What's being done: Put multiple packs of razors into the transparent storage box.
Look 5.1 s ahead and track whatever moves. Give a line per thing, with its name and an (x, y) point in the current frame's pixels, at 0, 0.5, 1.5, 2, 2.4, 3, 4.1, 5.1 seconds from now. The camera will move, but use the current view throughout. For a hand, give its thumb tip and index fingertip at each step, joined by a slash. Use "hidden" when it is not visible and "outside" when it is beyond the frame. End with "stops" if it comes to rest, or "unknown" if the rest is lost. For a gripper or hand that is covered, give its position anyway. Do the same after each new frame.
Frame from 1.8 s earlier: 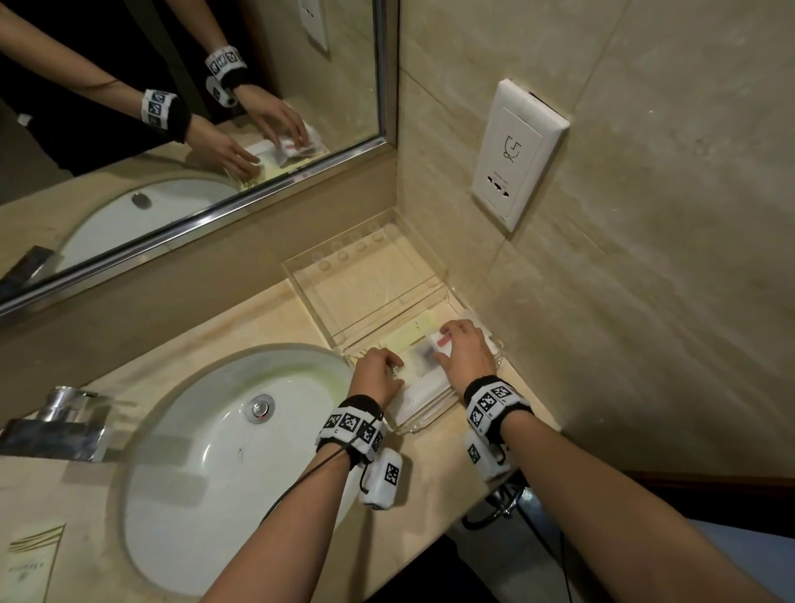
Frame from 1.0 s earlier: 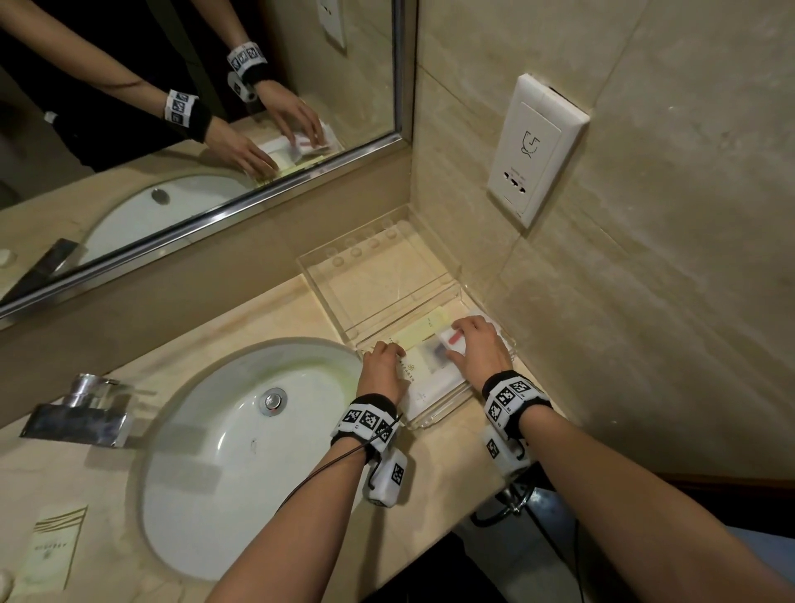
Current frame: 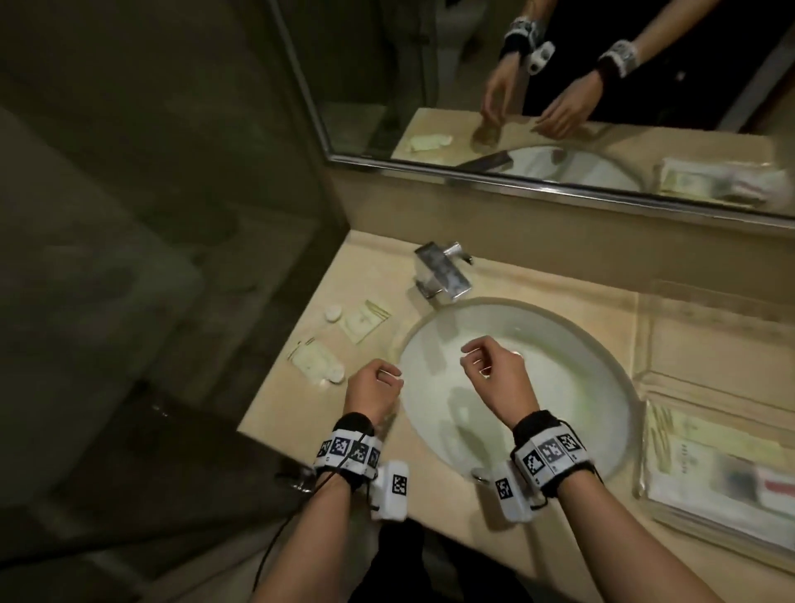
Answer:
pale yellow care kit packet: (364, 320) (363, 321) (377, 317) (484, 302) (632, 374) (732, 437) (695, 439) (682, 468)
pale yellow care kit packet: (313, 361) (314, 359) (300, 330) (384, 286) (539, 337) (628, 384) (650, 391) (703, 430)
left hand: (395, 382)/(400, 377) (304, 369)/(295, 355) (288, 328)/(284, 321) (401, 281)/(394, 284) (533, 343)/(539, 313) (631, 383)/(623, 371) (640, 393)/(629, 382) (681, 438)/(684, 418)
right hand: (467, 361)/(464, 356) (354, 339)/(365, 324) (363, 312)/(384, 308) (472, 307)/(476, 301) (626, 382)/(658, 366) (764, 444)/(779, 432) (729, 411)/(726, 424) (728, 437)/(747, 442)

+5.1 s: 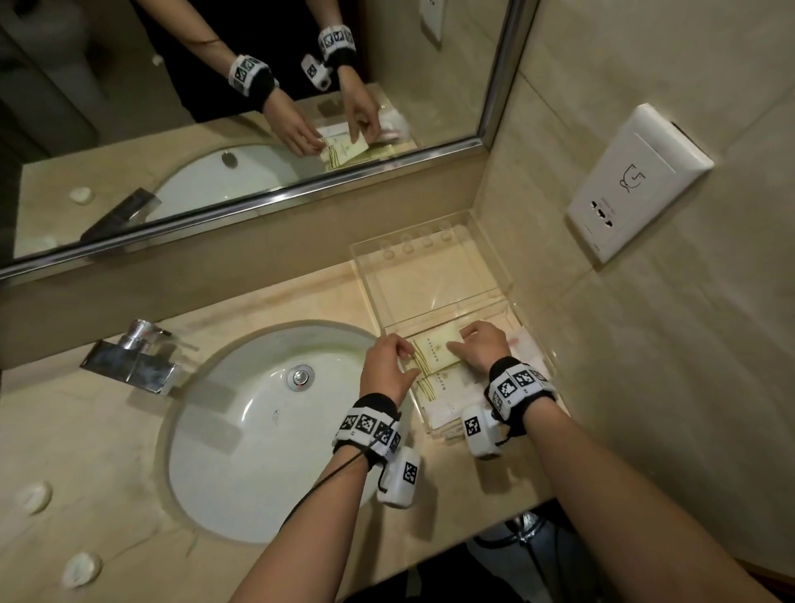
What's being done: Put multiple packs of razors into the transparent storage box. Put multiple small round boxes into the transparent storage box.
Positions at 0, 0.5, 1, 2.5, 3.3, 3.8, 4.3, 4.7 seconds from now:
small round white box: (81, 569) (81, 569) (81, 569) (77, 566) (92, 550) (184, 446) (365, 370) (433, 346)
small round white box: (34, 497) (34, 497) (34, 497) (34, 497) (61, 497) (190, 424) (413, 351) (501, 322)
left hand: (421, 371)/(413, 356) (423, 381)/(419, 361) (424, 379)/(419, 353) (64, 586)/(28, 591) (83, 571)/(55, 558) (181, 466)/(158, 448) (375, 389)/(366, 362) (447, 363)/(439, 338)
right hand: (449, 343)/(462, 336) (444, 349)/(461, 340) (445, 349)/(459, 338) (64, 509)/(68, 499) (58, 509)/(31, 512) (174, 453)/(170, 423) (402, 358)/(407, 346) (501, 324)/(505, 316)

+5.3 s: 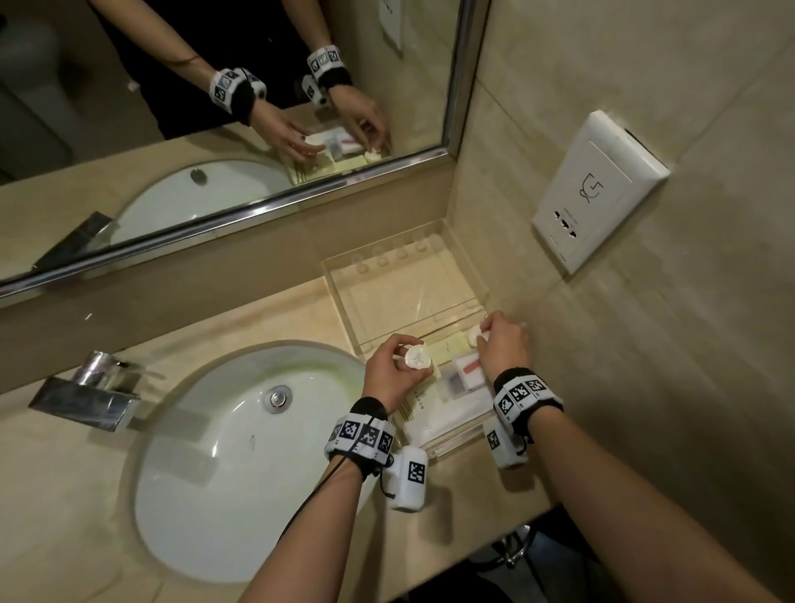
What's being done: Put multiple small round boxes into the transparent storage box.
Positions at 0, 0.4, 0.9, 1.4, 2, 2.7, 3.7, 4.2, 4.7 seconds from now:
small round white box: (417, 357) (417, 356) (432, 349) (452, 347) (457, 334) (461, 339) (462, 325) (450, 329) (447, 334)
left hand: (433, 373)/(422, 346) (433, 371)/(420, 344) (437, 355)/(433, 334) (456, 348)/(445, 335) (461, 340)/(462, 327) (460, 350)/(460, 329) (465, 341)/(470, 318) (465, 346)/(459, 324) (451, 340)/(457, 329)
right hand: (481, 338)/(483, 331) (474, 338)/(481, 332) (447, 335)/(447, 332) (469, 353)/(467, 347) (485, 344)/(483, 342) (475, 342)/(475, 335) (491, 334)/(489, 331) (479, 349)/(479, 321) (469, 334)/(478, 327)

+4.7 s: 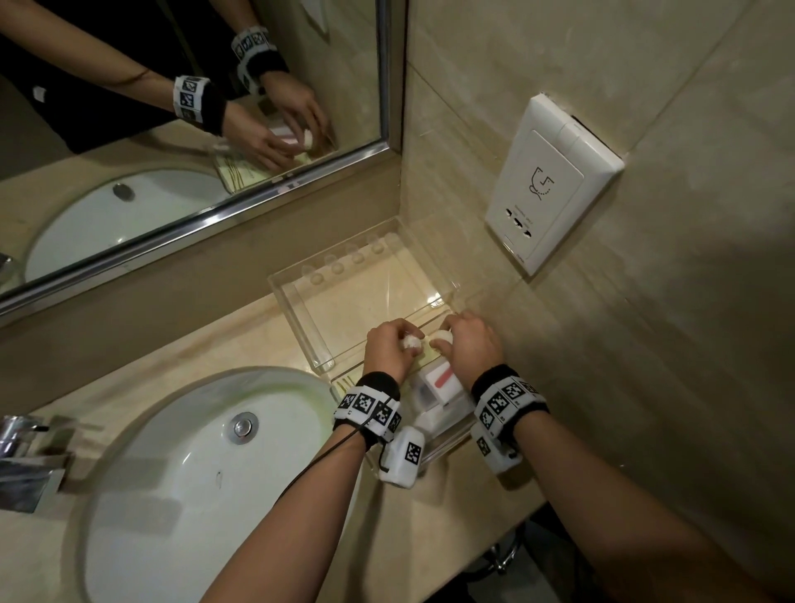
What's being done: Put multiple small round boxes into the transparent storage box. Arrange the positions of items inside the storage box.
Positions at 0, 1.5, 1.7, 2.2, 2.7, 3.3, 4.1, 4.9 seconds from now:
pale yellow care kit packet: (389, 418) (389, 418) (389, 418) (389, 418) (389, 418) (389, 418) (389, 418) (390, 443)
pale yellow care kit packet: (356, 377) (356, 377) (356, 377) (356, 377) (356, 377) (356, 377) (380, 384) (377, 388)
razor pack with red stripe: (441, 382) (441, 382) (441, 382) (441, 382) (441, 382) (444, 397) (468, 409) (468, 409)
left hand: (416, 349)/(421, 337) (410, 349)/(408, 333) (362, 366)/(363, 355) (351, 448)/(346, 438) (396, 475)/(397, 447) (422, 422)/(421, 407) (360, 421)/(363, 399) (360, 422)/(358, 403)
right hand: (435, 340)/(445, 330) (451, 345)/(452, 328) (448, 357)/(447, 351) (434, 407)/(425, 405) (445, 425)/(443, 405) (439, 401)/(443, 365) (401, 403)/(401, 381) (392, 437)/(379, 410)

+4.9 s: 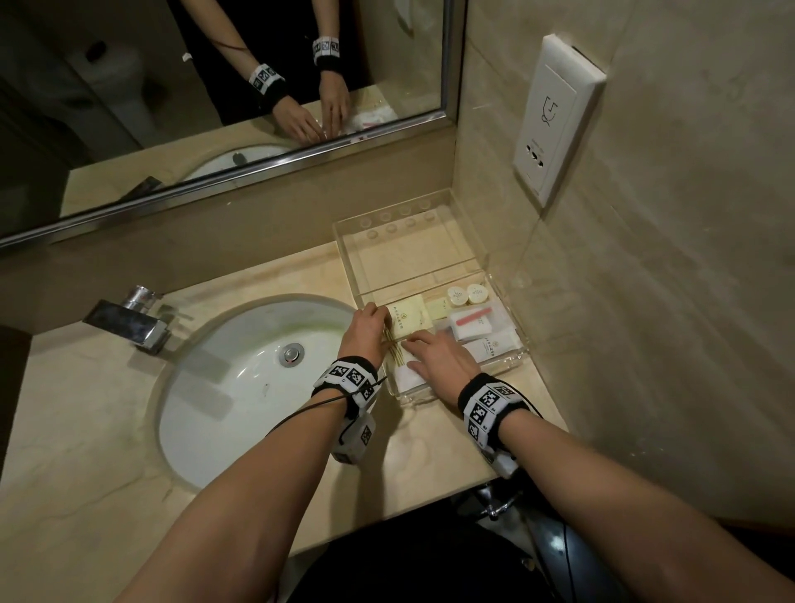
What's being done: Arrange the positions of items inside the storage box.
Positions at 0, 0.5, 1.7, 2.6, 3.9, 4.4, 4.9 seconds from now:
transparent storage box drawer: (445, 338) (445, 338) (445, 338) (445, 338) (444, 336) (437, 322) (440, 319)
left hand: (385, 345)/(386, 328) (387, 342)/(399, 312) (422, 377)/(422, 357) (444, 350)/(446, 344) (392, 382)/(385, 371) (381, 368)/(378, 355) (384, 361)/(379, 351)
right hand: (410, 359)/(404, 339) (411, 359)/(409, 342) (480, 357)/(481, 346) (466, 340)/(475, 315) (489, 362)/(495, 357) (480, 345)/(492, 336) (484, 347)/(493, 341)

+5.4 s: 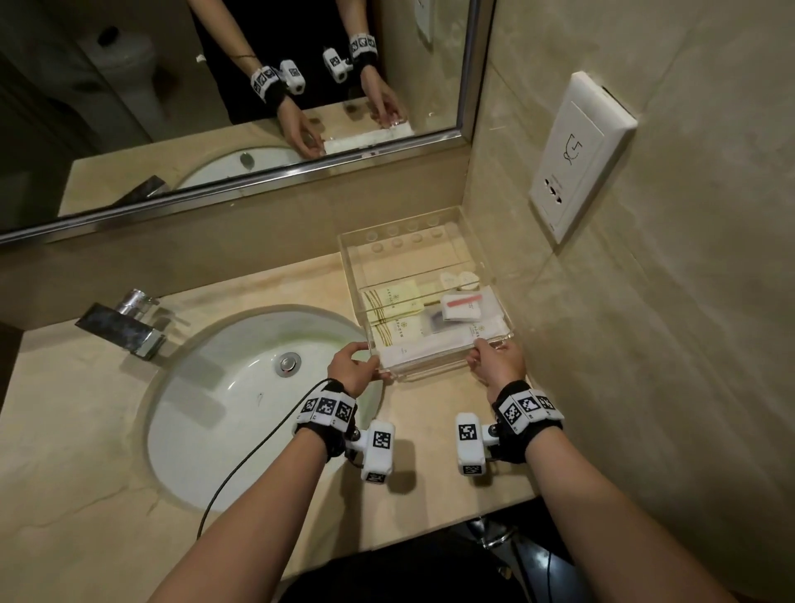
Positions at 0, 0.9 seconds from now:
transparent storage box drawer: (435, 320) (420, 281)
left hand: (379, 359)/(376, 348) (370, 335)/(377, 332)
right hand: (475, 344)/(487, 340) (462, 319)/(459, 318)

